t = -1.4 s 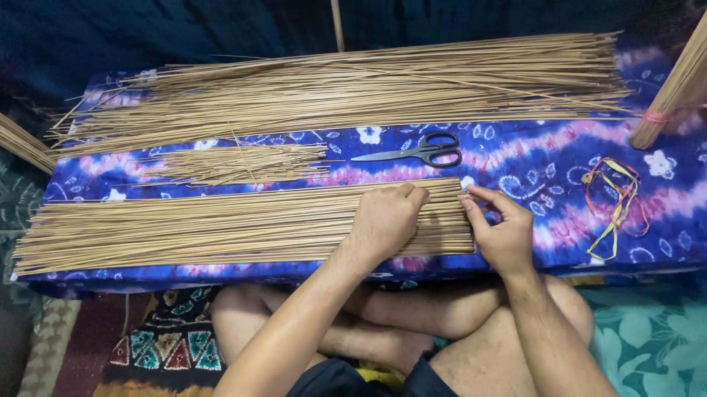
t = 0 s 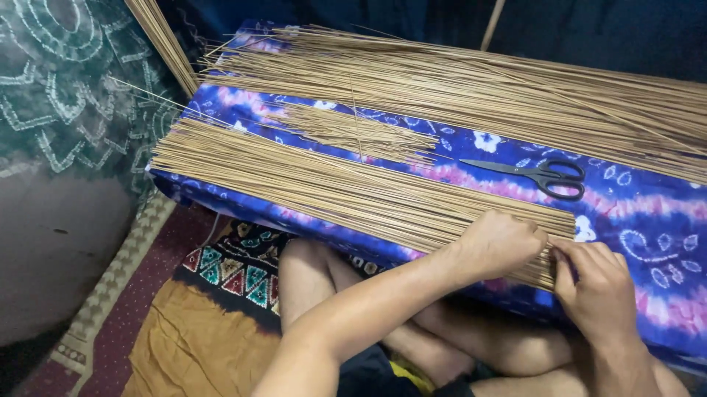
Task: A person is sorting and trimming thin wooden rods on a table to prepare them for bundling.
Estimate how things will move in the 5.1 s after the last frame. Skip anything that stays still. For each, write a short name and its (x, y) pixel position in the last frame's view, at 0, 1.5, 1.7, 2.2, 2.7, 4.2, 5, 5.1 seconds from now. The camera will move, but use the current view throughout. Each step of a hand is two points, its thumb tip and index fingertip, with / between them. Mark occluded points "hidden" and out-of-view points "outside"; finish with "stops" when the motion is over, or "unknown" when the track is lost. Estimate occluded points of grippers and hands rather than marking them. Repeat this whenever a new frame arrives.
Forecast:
thin wooden rod: (320, 161) (356, 179) (357, 176) (334, 175) (351, 169) (345, 178) hidden hidden
left hand: (529, 243)/(524, 240) (460, 196)/(458, 196) (455, 188)/(453, 190) (438, 174)/(430, 174) (438, 184)/(438, 181) (412, 198)/(413, 195) (421, 223)/(417, 182) (421, 225)/(416, 181)
right hand: (559, 258)/(556, 243) (592, 236)/(589, 233) (590, 239)/(587, 235) (588, 249)/(586, 242) (603, 251)/(603, 242) (585, 247)/(583, 241) (534, 268)/(600, 229) (534, 270)/(602, 229)

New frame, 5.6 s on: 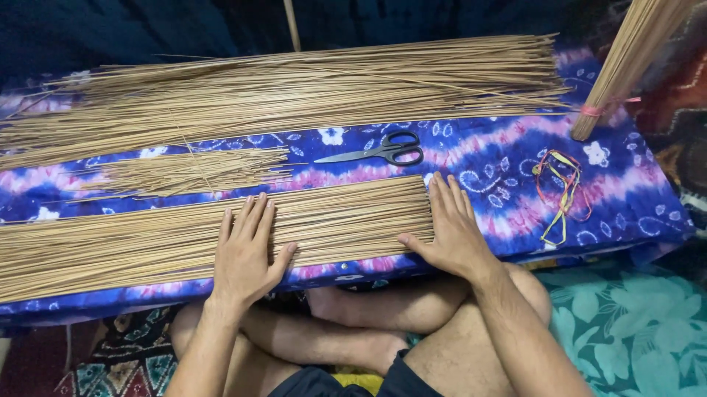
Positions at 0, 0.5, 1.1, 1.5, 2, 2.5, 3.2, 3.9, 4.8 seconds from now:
left hand: (296, 245)/(272, 203) (297, 243)/(274, 203) (187, 213)/(191, 197) (210, 183)/(212, 188) (222, 166)/(220, 171) (230, 164)/(232, 164) (237, 159)/(235, 148) (286, 115)/(282, 118) (278, 104)/(280, 103)
right hand: (398, 239)/(432, 182) (399, 236)/(434, 180) (358, 230)/(372, 177) (303, 227)/(305, 175) (309, 202)/(311, 155) (326, 200)/(327, 157) (353, 184)/(359, 147) (356, 166)/(386, 132) (371, 154)/(385, 131)

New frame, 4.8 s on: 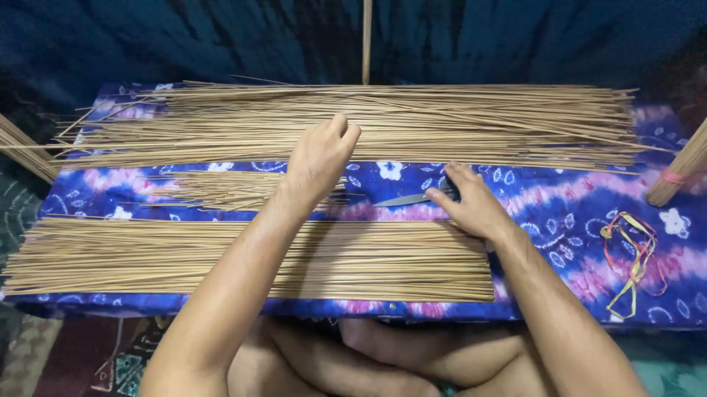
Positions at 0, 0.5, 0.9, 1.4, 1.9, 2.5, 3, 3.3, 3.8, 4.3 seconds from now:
long thin wooden rod: (342, 129) (301, 241) (285, 249) (227, 251) (207, 248) (216, 236) (241, 247) (231, 253) (230, 252) (237, 252)
left hand: (346, 137)/(349, 137) (348, 238)/(358, 236) (288, 260)/(301, 256) (304, 252)/(317, 258) (363, 263)/(365, 253) (355, 254)/(356, 248) (355, 255)/(353, 256) (349, 261)/(353, 249) (349, 271)/(359, 242) (349, 269)/(368, 237)
right hand: (430, 195)/(446, 171) (412, 229)/(404, 219) (445, 241)/(440, 234) (489, 253)/(485, 244) (471, 263)/(470, 250) (490, 260)/(481, 241) (496, 258)/(490, 252) stops

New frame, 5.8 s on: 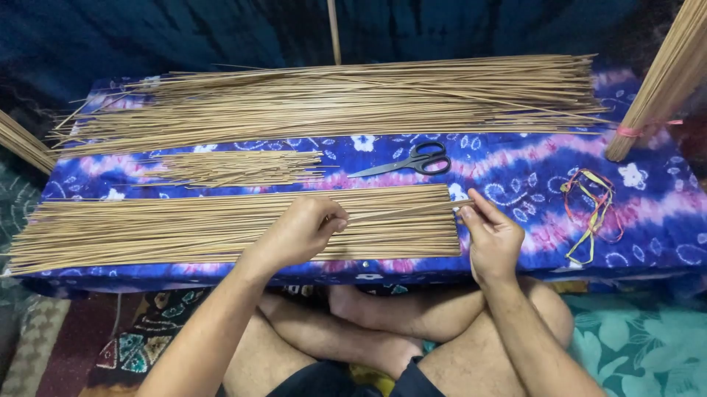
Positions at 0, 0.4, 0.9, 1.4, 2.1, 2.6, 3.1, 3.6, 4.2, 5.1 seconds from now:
long thin wooden rod: (237, 236) (237, 243) (233, 243) (240, 235) (303, 225) (368, 228) (395, 225) (397, 232) (397, 237) (356, 235)
left hand: (342, 227)/(340, 232) (339, 229)/(340, 234) (363, 236)/(360, 239) (358, 230)/(355, 230) (347, 223)/(338, 226) (359, 228)/(352, 231) (326, 221)/(315, 216) (344, 227)/(339, 213) (325, 222)/(327, 209) (313, 190)/(318, 179)
right hand: (464, 212)/(474, 192) (461, 216)/(474, 187) (404, 232)/(394, 207) (416, 233)/(407, 232) (410, 236)/(402, 229) (386, 245)/(378, 239) (416, 236)/(408, 232) (414, 246)/(399, 231) (413, 253)/(394, 238) (392, 267)/(374, 255)

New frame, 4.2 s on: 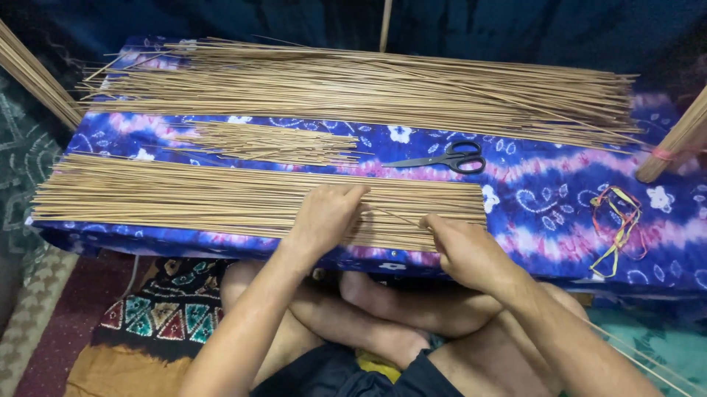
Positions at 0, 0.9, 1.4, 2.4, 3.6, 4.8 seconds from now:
black-handled scissors: (445, 160) (445, 160) (445, 160) (448, 162) (407, 188) (417, 192)
long thin wooden rod: (433, 229) (390, 222) (380, 224) (358, 210) (373, 209) (375, 214)
left hand: (362, 206)/(365, 193) (352, 172)/(357, 162) (351, 182)/(350, 173) (356, 203)/(357, 188) (375, 216)/(380, 200) (377, 219)/(382, 205)
right hand: (447, 247)/(428, 230) (424, 258)/(405, 245) (419, 273)/(402, 262) (469, 168)/(463, 153) (406, 217)/(445, 200) (421, 215)/(452, 198)

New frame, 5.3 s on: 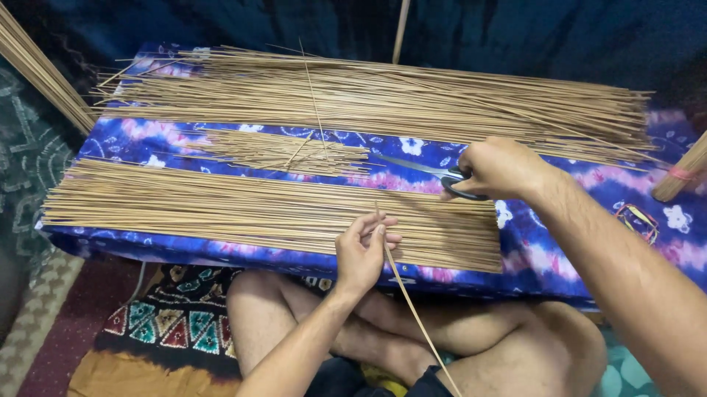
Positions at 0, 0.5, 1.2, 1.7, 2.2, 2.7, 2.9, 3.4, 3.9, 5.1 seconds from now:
black-handled scissors: (444, 174) (452, 163) (457, 160) stops
long thin wooden rod: (409, 303) (398, 278) (462, 233) (494, 234) (512, 252) (460, 228) (441, 226) (352, 213) (297, 211) (270, 203)
left hand: (381, 227)/(386, 212) (349, 205)/(349, 191) (281, 148)/(276, 135) (273, 150)/(209, 145) (416, 233)/(409, 234) (363, 210)/(362, 210) (394, 225)/(391, 225) (353, 210)/(351, 211) (382, 220)/(382, 221) (370, 216)/(367, 214)
right hand: (447, 195)/(473, 187) (474, 179)/(473, 164) (437, 215)/(431, 231) (454, 223)/(453, 231) (435, 238)/(427, 236) (475, 229)/(464, 226) (455, 231)/(446, 227) (486, 228)/(485, 228) (464, 230)/(462, 229) (497, 229)/(500, 221)

